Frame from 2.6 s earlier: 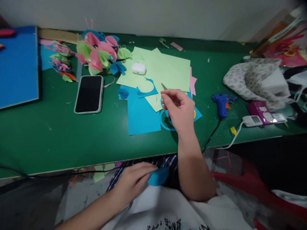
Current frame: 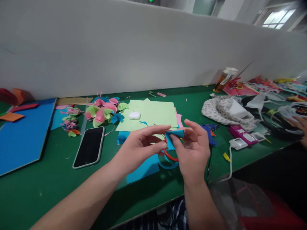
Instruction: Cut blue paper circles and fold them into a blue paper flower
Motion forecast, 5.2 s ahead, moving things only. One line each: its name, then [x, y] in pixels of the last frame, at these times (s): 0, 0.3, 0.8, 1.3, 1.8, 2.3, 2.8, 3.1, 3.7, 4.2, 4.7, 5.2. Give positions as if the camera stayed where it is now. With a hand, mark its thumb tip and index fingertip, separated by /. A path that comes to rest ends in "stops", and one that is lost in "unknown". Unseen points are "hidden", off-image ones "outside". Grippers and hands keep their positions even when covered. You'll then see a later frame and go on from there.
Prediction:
folded blue paper circle: [174, 137] [168, 141] [168, 138] [170, 139] [170, 140] [171, 140] [172, 140] [171, 140] [171, 140] [168, 143] [167, 137] [165, 140]
left hand: [167, 145]/[170, 129] [165, 141]/[165, 136] [164, 141]/[166, 136] [162, 141]/[165, 139] [162, 142]/[163, 140] [162, 142]/[163, 140] [162, 141]/[162, 140] [161, 141]/[163, 141] [165, 142]/[164, 140] [163, 142]/[163, 142] [165, 142]/[164, 140] [160, 141]/[165, 132]
right hand: [173, 136]/[186, 122] [167, 143]/[173, 128] [169, 143]/[177, 130] [171, 142]/[180, 131] [170, 142]/[177, 132] [171, 143]/[179, 132] [172, 142]/[178, 132] [172, 142]/[180, 132] [171, 142]/[177, 132] [169, 142]/[173, 131] [169, 139]/[169, 134] [172, 136]/[173, 138]

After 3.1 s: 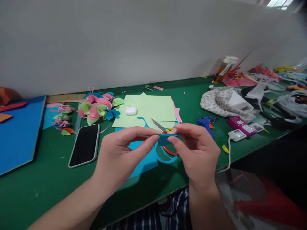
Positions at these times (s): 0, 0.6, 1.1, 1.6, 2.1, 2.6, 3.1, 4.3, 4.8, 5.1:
folded blue paper circle: [167, 135] [166, 136] [164, 139] [164, 133] [161, 136] [154, 132] [153, 128] [153, 135] [156, 131] [154, 130]
left hand: [157, 137]/[158, 136] [161, 138]/[161, 136] [160, 138]/[160, 138] [161, 138]/[160, 136] [156, 136]/[161, 126] [154, 133]/[159, 132] [159, 132]/[157, 130] [160, 136]/[159, 136] [159, 137]/[157, 110] [158, 136]/[148, 101]
right hand: [169, 138]/[177, 126] [168, 138]/[174, 127] [166, 137]/[170, 125] [166, 134]/[166, 129] [169, 131]/[170, 133] [167, 129]/[164, 131] [163, 134]/[163, 137] [163, 137]/[161, 141] [166, 134]/[164, 139] [164, 134]/[162, 138]

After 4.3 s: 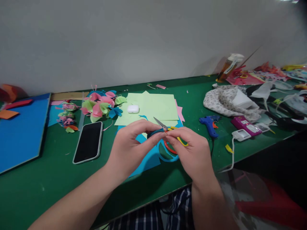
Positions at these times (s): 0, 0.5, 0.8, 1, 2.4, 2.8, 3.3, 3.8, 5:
folded blue paper circle: [156, 133] [159, 129] [157, 128] [157, 129] [163, 136] [164, 139] [163, 144] [162, 144] [168, 136]
left hand: [163, 134]/[162, 134] [162, 136]/[160, 108] [161, 134]/[151, 99] [160, 134]/[151, 99] [160, 138]/[166, 134] [163, 143]/[172, 139] [164, 146]/[170, 151] [162, 145]/[168, 147] [160, 135]/[162, 134]
right hand: [166, 135]/[164, 139] [169, 133]/[167, 137] [167, 133]/[165, 136] [166, 133]/[164, 137] [179, 135]/[178, 134] [173, 142]/[173, 142] [169, 144]/[169, 146] [169, 145]/[170, 141] [180, 139]/[180, 138]

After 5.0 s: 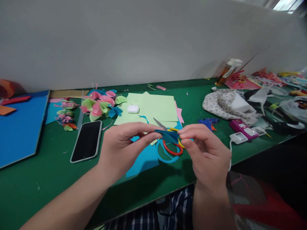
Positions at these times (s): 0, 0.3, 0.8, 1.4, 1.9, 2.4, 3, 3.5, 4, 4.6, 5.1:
folded blue paper circle: [169, 135] [169, 138] [169, 142] [170, 141] [167, 141] [165, 138] [166, 136] [168, 135] [169, 132] [172, 131] [172, 131]
left hand: [160, 135]/[163, 133] [162, 140]/[167, 137] [164, 141]/[169, 139] [163, 139]/[166, 140] [161, 134]/[162, 137] [159, 129]/[158, 134] [162, 130]/[160, 134] stops
right hand: [180, 139]/[181, 138] [177, 140]/[177, 141] [174, 143]/[174, 142] [173, 143]/[177, 135] [172, 139]/[173, 142] [172, 135]/[171, 141] [171, 133]/[171, 138] [173, 131]/[172, 135] [174, 130]/[173, 133] [177, 128]/[177, 130] [176, 128]/[176, 131]

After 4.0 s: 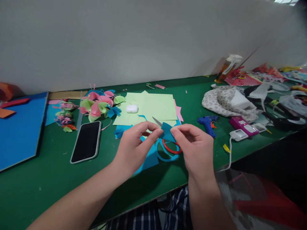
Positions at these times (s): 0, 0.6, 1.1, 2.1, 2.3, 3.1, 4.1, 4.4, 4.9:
left hand: [162, 130]/[160, 135] [161, 132]/[160, 135] [161, 131]/[160, 134] [161, 134]/[160, 136] [160, 133]/[160, 136] [158, 127]/[156, 130] [160, 128]/[160, 133] [162, 129]/[162, 134] [161, 129]/[161, 136]
right hand: [172, 129]/[171, 132] [175, 127]/[174, 129] [174, 127]/[174, 130] [176, 126]/[175, 130] [175, 125]/[175, 129] [168, 130]/[167, 135] [170, 129]/[170, 132] [173, 127]/[173, 130] [175, 125]/[176, 127]

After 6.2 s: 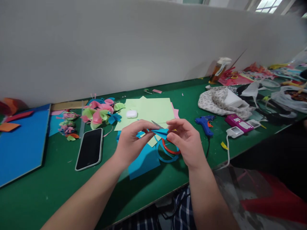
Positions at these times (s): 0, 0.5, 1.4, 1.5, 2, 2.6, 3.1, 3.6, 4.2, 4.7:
folded blue paper circle: [161, 133] [160, 137] [162, 131] [160, 132] [161, 132] [166, 139] [163, 131] [163, 133] [163, 136] [158, 135]
left hand: [156, 132]/[159, 130] [154, 132]/[158, 134] [160, 135]/[161, 134] [159, 133]/[160, 132] [160, 134]/[154, 138] [154, 137]/[161, 138] [160, 132]/[158, 134] [158, 133]/[158, 130] [161, 134]/[159, 122] [161, 138]/[163, 131]
right hand: [166, 134]/[167, 125] [163, 139]/[160, 134] [164, 133]/[163, 131] [162, 133]/[161, 131] [162, 133]/[164, 135] [171, 128]/[169, 140] [164, 132]/[165, 133] [166, 131]/[166, 129] [171, 135]/[164, 134] [166, 134]/[164, 134]

